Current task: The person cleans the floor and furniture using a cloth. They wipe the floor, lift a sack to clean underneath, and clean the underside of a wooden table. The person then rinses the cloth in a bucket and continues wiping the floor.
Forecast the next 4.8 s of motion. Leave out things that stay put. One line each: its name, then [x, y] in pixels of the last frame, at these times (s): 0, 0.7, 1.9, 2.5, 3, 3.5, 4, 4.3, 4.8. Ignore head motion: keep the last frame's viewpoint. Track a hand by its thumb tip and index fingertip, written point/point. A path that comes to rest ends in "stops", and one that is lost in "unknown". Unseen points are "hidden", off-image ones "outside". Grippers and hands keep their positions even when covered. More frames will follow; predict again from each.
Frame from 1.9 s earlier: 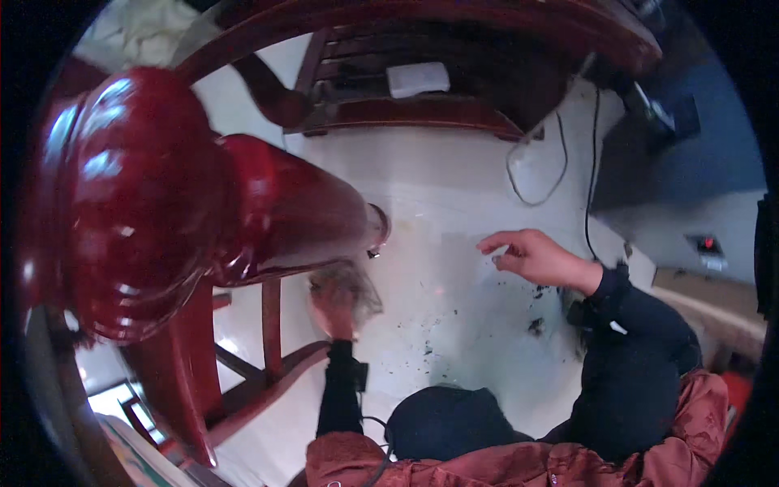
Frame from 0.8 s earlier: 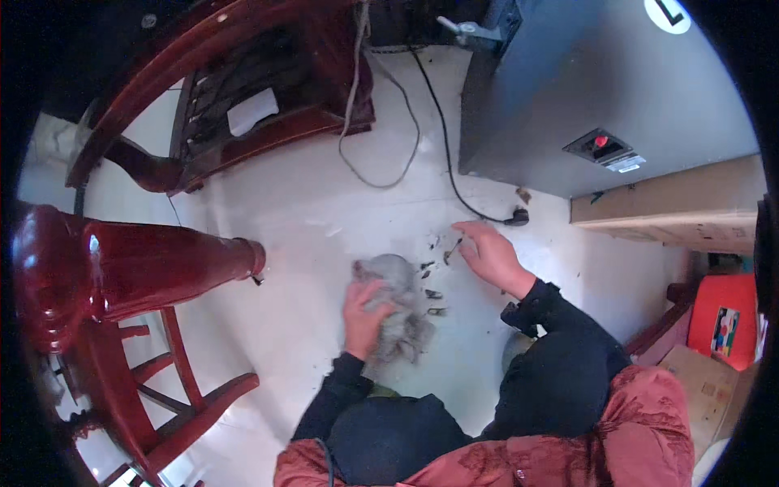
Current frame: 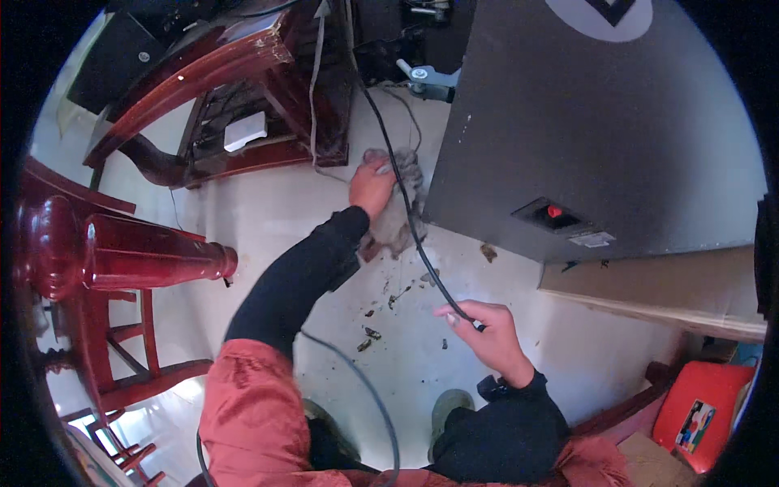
grey cleaning cloth: [399, 201] [423, 317] [388, 366] [267, 296] [387, 333] [426, 266] [489, 277] [455, 360] [401, 325]
black power cord with plug: [405, 201] [406, 215] [344, 199] [318, 165] stops
left hand: [399, 176]/[391, 161] [434, 322]/[441, 298] [378, 377]/[383, 355] [259, 287]/[246, 277] [384, 342]/[385, 316] [431, 266]/[422, 244] [501, 287]/[494, 266] [461, 356]/[466, 335] [402, 341]/[401, 318]
right hand: [450, 317]/[441, 309] [455, 312]/[444, 307] [346, 267]/[334, 259] [306, 202]/[300, 186] [425, 286]/[421, 260] [519, 281]/[520, 262] [529, 282]/[533, 265] [521, 281]/[526, 265] [459, 280]/[456, 264]

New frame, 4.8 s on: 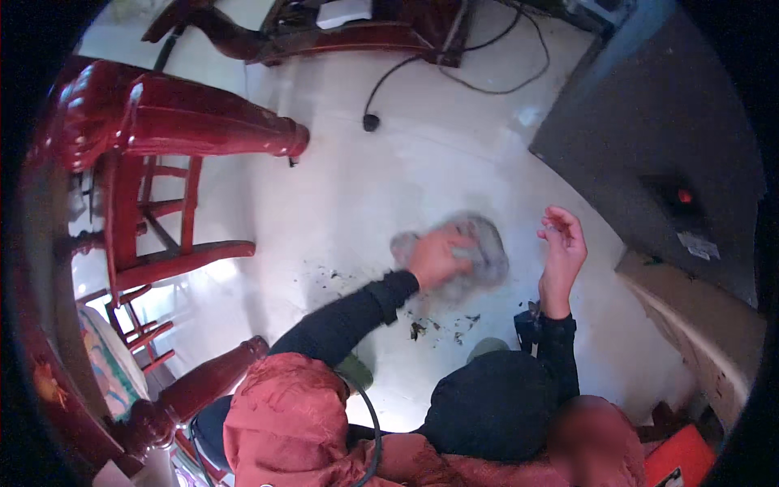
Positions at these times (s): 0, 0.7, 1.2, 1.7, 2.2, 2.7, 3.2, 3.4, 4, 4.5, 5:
grey cleaning cloth: [469, 253] [291, 245] [397, 322] [317, 216] [376, 260] [339, 273] [308, 214] [307, 215] [341, 291] [299, 225] [409, 297]
left hand: [464, 270]/[470, 246] [288, 250]/[292, 244] [394, 326]/[397, 322] [314, 209]/[320, 211] [369, 262]/[373, 266] [326, 254]/[335, 251] [299, 209]/[285, 190] [316, 237]/[293, 207] [344, 314]/[328, 282] [290, 235]/[274, 208] [397, 318]/[406, 286]
right hand: [547, 226]/[549, 209] [510, 219]/[504, 208] [475, 238]/[467, 229] [518, 262]/[511, 251] [489, 258]/[483, 248] [475, 252]/[466, 243] [482, 242]/[474, 233] [470, 235]/[461, 225] [454, 239]/[446, 232] [458, 241]/[447, 236] [476, 242]/[467, 234]

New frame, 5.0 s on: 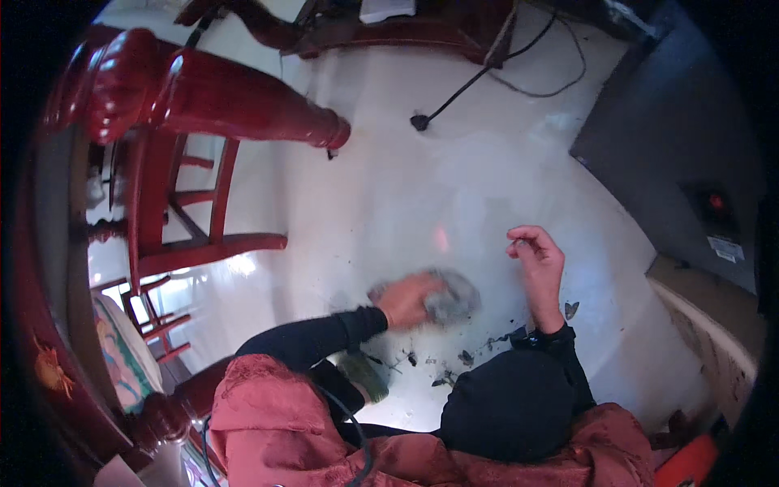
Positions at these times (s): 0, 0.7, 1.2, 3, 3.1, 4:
grey cleaning cloth: [446, 297] [376, 227] [381, 230] hidden hidden outside
left hand: [433, 319]/[443, 287] [365, 234]/[370, 204] [366, 244]/[369, 215] outside outside outside
right hand: [519, 243]/[511, 234] [513, 126]/[519, 96] [458, 340]/[470, 340] outside outside outside

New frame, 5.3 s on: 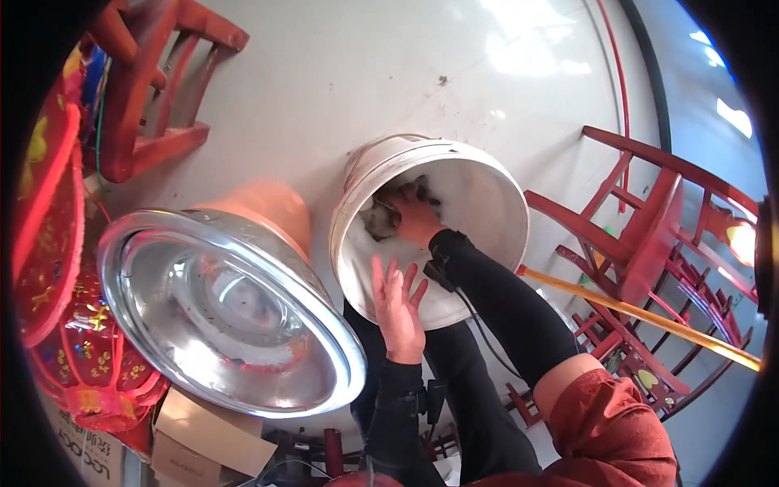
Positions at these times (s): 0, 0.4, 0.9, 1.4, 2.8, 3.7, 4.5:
grey cleaning cloth: [389, 209] [393, 229] [432, 257] [409, 218] [406, 225] [416, 260] [400, 217]
left hand: [398, 274]/[377, 257] [391, 260]/[374, 258] [409, 266]/[419, 253] [402, 257]/[381, 253] [389, 251]/[363, 248] [393, 262]/[414, 248] [410, 251]/[372, 247]
right hand: [394, 219]/[389, 199] [403, 253]/[402, 229] [425, 294]/[426, 272] [419, 203]/[412, 180] [400, 197]/[397, 175] [409, 274]/[417, 270] [427, 233]/[417, 219]

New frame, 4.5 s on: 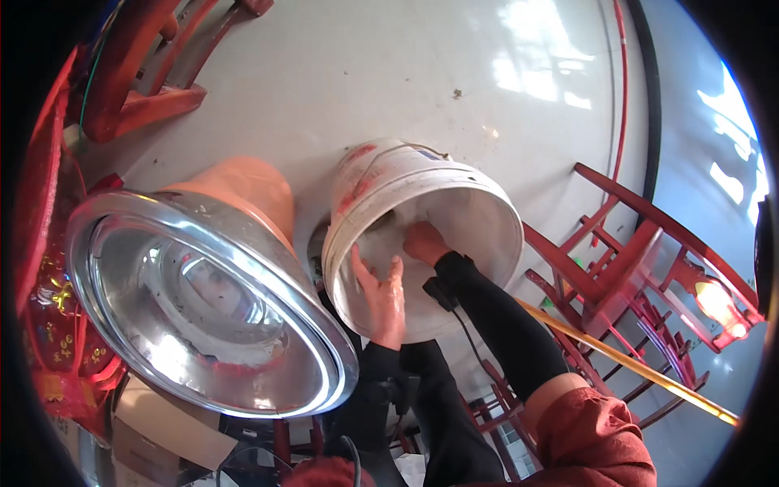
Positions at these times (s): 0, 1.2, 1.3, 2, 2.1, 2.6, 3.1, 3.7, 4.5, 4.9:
grey cleaning cloth: [383, 222] [451, 305] [451, 305] [453, 380] [453, 359] [388, 216] [407, 235] [483, 334] [430, 318] [437, 325]
left hand: [396, 262]/[355, 251] [440, 300]/[425, 280] [435, 299]/[424, 282] [360, 459]/[355, 446] [375, 426]/[372, 409] [367, 231]/[363, 217] [403, 270]/[401, 260] [436, 433]/[440, 395] [452, 389]/[446, 376] [453, 405]/[449, 389]
right hand: [409, 242]/[400, 226] [484, 385]/[469, 375] [485, 384]/[472, 373] [538, 375]/[555, 371] [538, 356]/[558, 350] [400, 215]/[397, 208] [445, 249]/[437, 239] [557, 375]/[558, 368] [482, 323]/[474, 307] [427, 286]/[411, 281]

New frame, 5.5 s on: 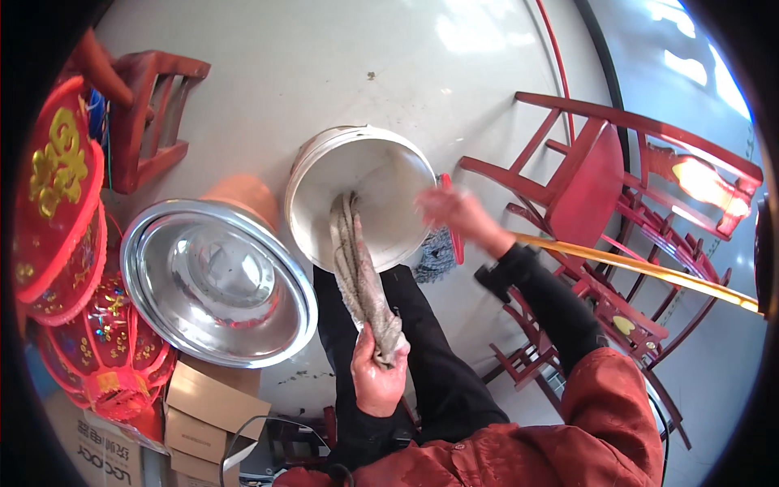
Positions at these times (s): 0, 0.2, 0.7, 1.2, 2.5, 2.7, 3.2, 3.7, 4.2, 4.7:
grey cleaning cloth: [362, 280] [361, 286] [379, 268] [381, 207] [402, 246] [401, 245] [387, 263] [387, 232] [394, 238] [381, 246]
small dark scrap of debris: hidden hidden hidden hidden hidden [263, 58] [246, 40] stops
left hand: [365, 330]/[379, 317] [361, 345]/[380, 328] [398, 363]/[398, 345] [357, 244]/[343, 235] [354, 174]/[343, 157] [344, 169]/[306, 144] [364, 212]/[389, 219] [382, 248]/[380, 227] [394, 257]/[382, 229] [342, 229]/[369, 221]
right hand: [426, 203]/[417, 193] [381, 243]/[369, 248] [366, 202]/[356, 203] [403, 256]/[392, 225] [432, 304]/[418, 280] [430, 307]/[420, 287] [428, 344]/[423, 331] [396, 214]/[405, 178] [393, 230]/[391, 209] [383, 283]/[385, 246]

